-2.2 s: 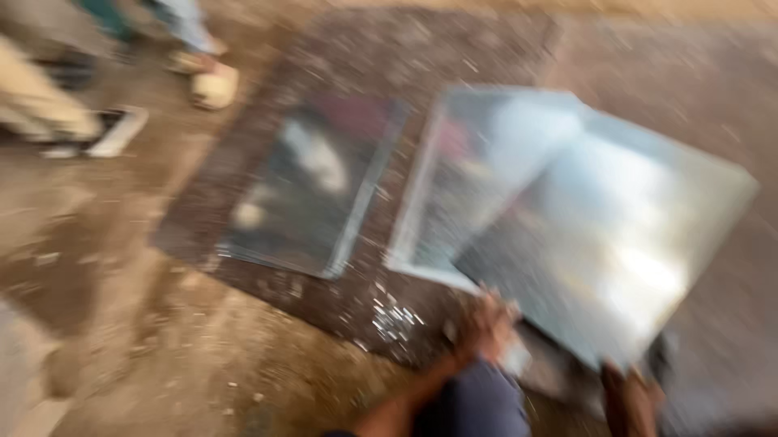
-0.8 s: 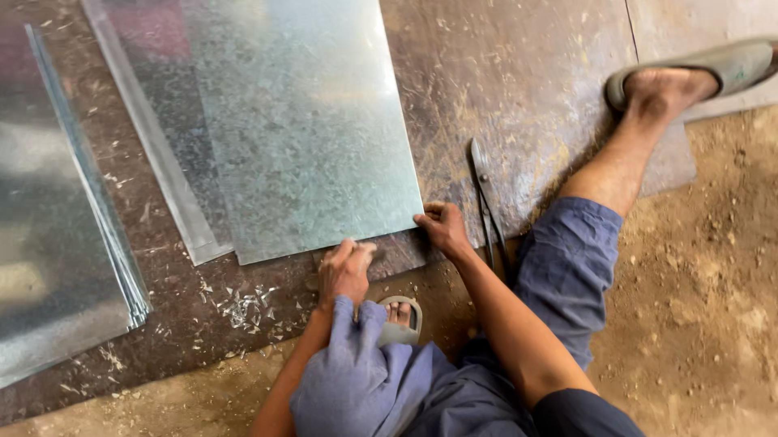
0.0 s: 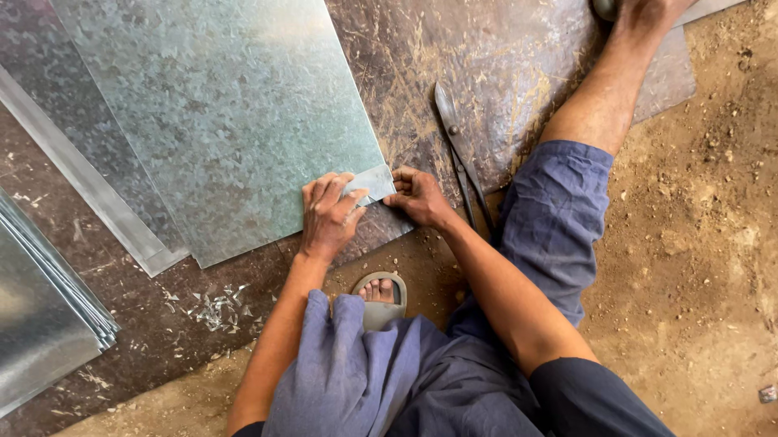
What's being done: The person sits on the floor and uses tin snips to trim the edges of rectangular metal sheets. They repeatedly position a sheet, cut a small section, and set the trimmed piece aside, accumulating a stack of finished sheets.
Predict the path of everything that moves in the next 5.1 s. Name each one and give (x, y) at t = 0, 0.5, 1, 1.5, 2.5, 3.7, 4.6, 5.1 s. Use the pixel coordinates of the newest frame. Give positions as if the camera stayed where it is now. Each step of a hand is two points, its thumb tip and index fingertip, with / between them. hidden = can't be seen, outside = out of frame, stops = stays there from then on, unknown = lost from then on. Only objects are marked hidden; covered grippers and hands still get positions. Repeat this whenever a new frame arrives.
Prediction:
galvanized metal sheet: (219, 97) (226, 105) (222, 93) (222, 107) (227, 101) (229, 94) (232, 104) (239, 102)
tin snips: (457, 152) (457, 152) (457, 152) (457, 152) (416, 190) (419, 231) (414, 216) (410, 210)
small notched metal template: (365, 186) (366, 187) (362, 199) (336, 211) (337, 217) (304, 190) (303, 180) (279, 178)
left hand: (363, 211)/(365, 192) (362, 213)/(365, 192) (368, 197)/(366, 186) (370, 194)/(370, 185) (375, 187)/(375, 178) (374, 168)/(378, 156) (378, 170)/(379, 158) (370, 163)/(381, 155)
right hand: (386, 200)/(383, 183) (387, 201)/(383, 185) (386, 187)/(385, 183) (391, 181)/(394, 179) (396, 217)/(407, 228) (439, 285)/(431, 284) (438, 267)/(450, 280) (438, 264)/(439, 273)

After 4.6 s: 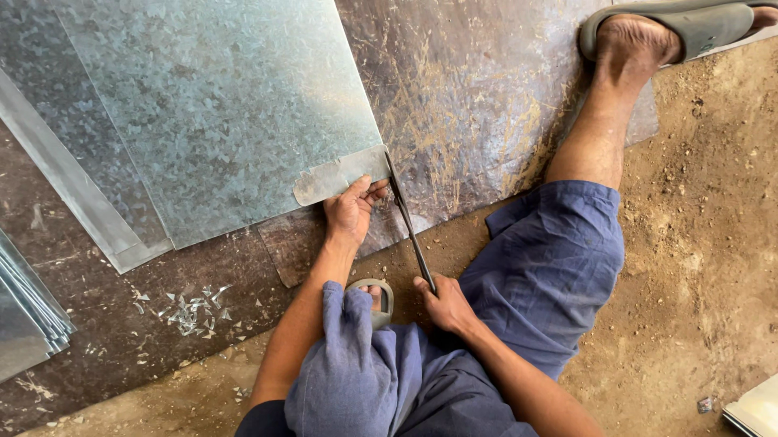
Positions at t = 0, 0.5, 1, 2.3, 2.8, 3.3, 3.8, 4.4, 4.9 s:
galvanized metal sheet: (219, 97) (226, 97) (227, 101) (262, 122) (260, 134) (259, 146) (259, 136) (249, 78) (310, 12)
tin snips: (410, 225) (409, 219) (407, 212) (395, 230) (387, 230) (382, 223) (383, 249) (447, 154) (459, 157)
small notched metal template: (340, 176) (338, 173) (329, 166) (257, 206) (259, 204) (260, 205) (259, 203) (242, 192) (315, 218)
left hand: (365, 179)/(365, 167) (357, 170)/(368, 164) (341, 164)/(366, 161) (274, 216)/(269, 211) (278, 213)/(274, 208) (279, 215)/(274, 213) (275, 211)/(271, 209) (254, 191)/(253, 184) (349, 244)/(342, 226)
right hand: (417, 279)/(427, 292) (417, 275)/(416, 285) (414, 268)/(422, 283) (456, 240)/(452, 231) (446, 233)/(448, 229) (442, 216)/(449, 215) (445, 274)/(451, 270) (427, 185)/(445, 177) (388, 143)/(383, 139)

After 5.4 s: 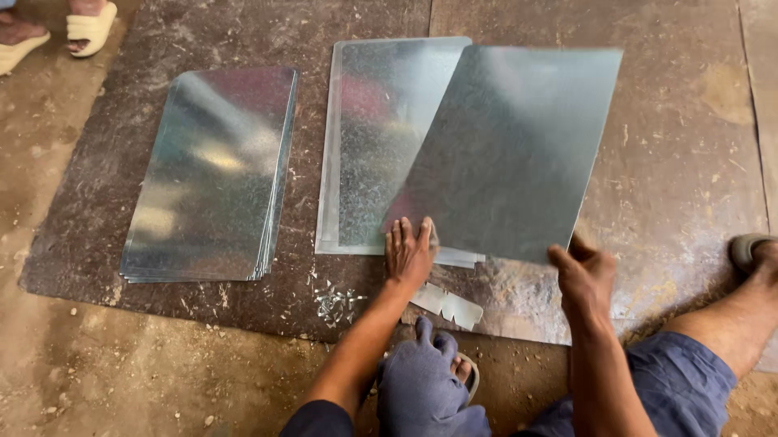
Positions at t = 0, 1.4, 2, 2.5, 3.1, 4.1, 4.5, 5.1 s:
galvanized metal sheet: (511, 152) (235, 172) (218, 165) (301, 212) stops
galvanized metal sheet: (389, 134) (389, 134) (389, 134) (389, 134) (438, 171) (447, 185) (446, 187) (440, 192)
small notched metal template: (445, 305) (445, 305) (445, 305) (440, 310) (394, 268) (462, 291) stops
left hand: (432, 244)/(426, 211) (246, 276)/(221, 300) (169, 253)/(145, 257) (425, 323)/(434, 301) (370, 275)/(373, 263) (446, 313)/(454, 299) stops
right hand: (548, 246)/(559, 221) (580, 370)/(569, 371) (607, 379)/(598, 377) (483, 255)/(485, 252) (470, 283)/(472, 290) (471, 316)/(477, 302) stops

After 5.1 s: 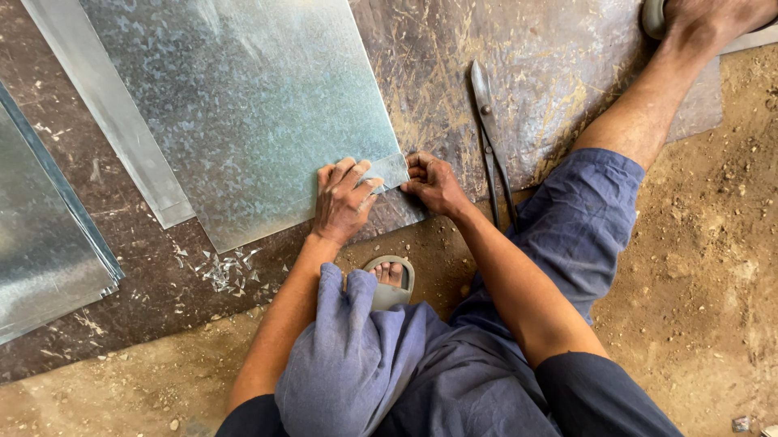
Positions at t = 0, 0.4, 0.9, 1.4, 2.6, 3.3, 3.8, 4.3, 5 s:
galvanized metal sheet: (243, 97) (237, 89) (227, 90) (234, 64) (228, 86) (223, 83) (223, 84) (225, 88) (174, 100)
tin snips: (490, 136) (490, 136) (490, 136) (491, 148) (426, 206) (426, 200) (418, 194) (418, 191) (436, 201)
small notched metal template: (379, 175) (377, 170) (352, 190) (363, 182) (362, 155) (362, 155) (350, 149) (350, 150) (289, 181)
left hand: (374, 195)/(378, 181) (394, 202)/(385, 185) (371, 188)/(369, 175) (388, 175)/(382, 164) (386, 152)/(390, 146) (387, 150)/(390, 145) (363, 145)/(387, 140) (362, 144)/(388, 139) (322, 181)/(311, 163)
right hand: (403, 185)/(401, 169) (402, 171)/(403, 167) (395, 182)/(398, 178) (489, 177)/(502, 174) (440, 253)/(436, 254) (439, 246)/(452, 262) (435, 238)/(439, 248) (436, 237)/(449, 252) (484, 245)/(476, 237)

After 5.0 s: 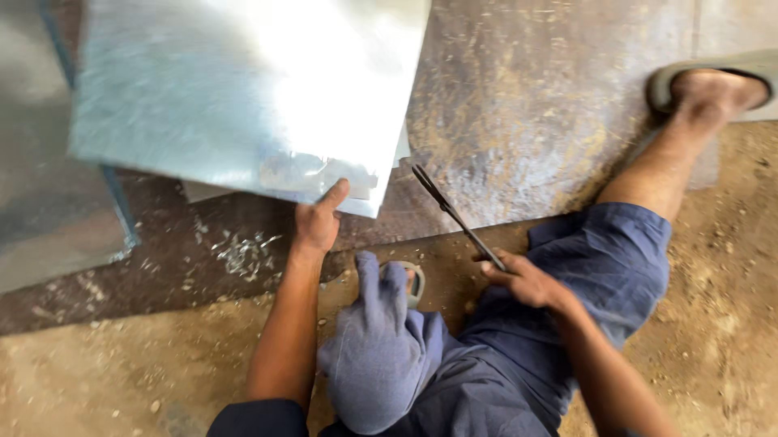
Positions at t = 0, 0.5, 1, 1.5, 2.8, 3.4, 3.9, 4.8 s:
galvanized metal sheet: (249, 79) (330, 96) (333, 107) (333, 111) (388, 49) (428, 43) (324, 41) (328, 65)
tin snips: (456, 216) (425, 223) (417, 217) (414, 209) (472, 164) stops
small notched metal template: (316, 176) (305, 171) (307, 172) (308, 172) (350, 197) (365, 215) (365, 215) (397, 172)
left hand: (342, 182)/(334, 164) (314, 179)/(313, 196) (319, 177)/(317, 197) (320, 178)/(318, 197) (350, 194)/(354, 204) (346, 156)/(325, 109) (350, 165)/(361, 164) (391, 185)/(395, 163)
right hand: (483, 268)/(475, 261) (467, 241)/(470, 237) (462, 227)/(471, 235) (462, 215)/(475, 217) (431, 166)/(427, 169) (479, 151)/(476, 117) (412, 158)/(403, 170) (418, 198)/(423, 182)

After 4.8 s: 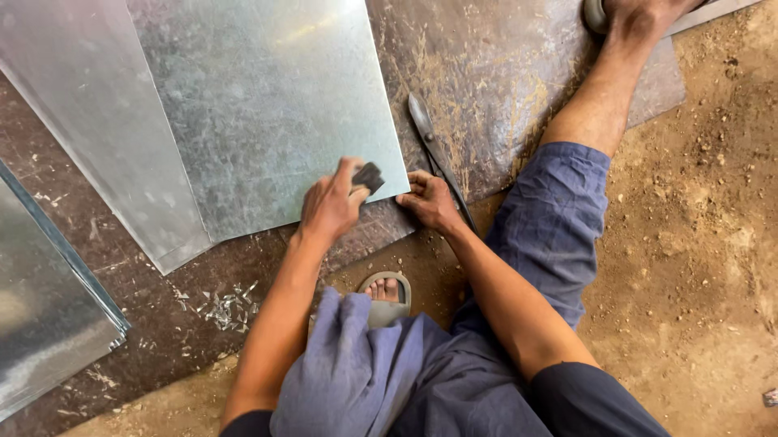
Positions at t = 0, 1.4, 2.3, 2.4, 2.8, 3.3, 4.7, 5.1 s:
galvanized metal sheet: (267, 97) (254, 104) (255, 96) (257, 99) (258, 86) (255, 96) (244, 89) (246, 92)
tin snips: (435, 154) (435, 154) (435, 154) (435, 154) (435, 154) (435, 154) (434, 234) (431, 224)
left hand: (364, 194)/(361, 171) (365, 206)/(372, 195) (364, 205)/(372, 193) (364, 206)/(372, 194) (366, 199)/(373, 188) (374, 193)/(378, 184) (388, 180)/(386, 165) (386, 182)/(389, 176)
right hand: (397, 197)/(397, 180) (392, 200)/(394, 190) (395, 198)/(393, 185) (395, 198)/(393, 185) (392, 185)/(392, 183) (397, 187)/(398, 189) (438, 286)/(430, 289) (435, 277)/(437, 286)

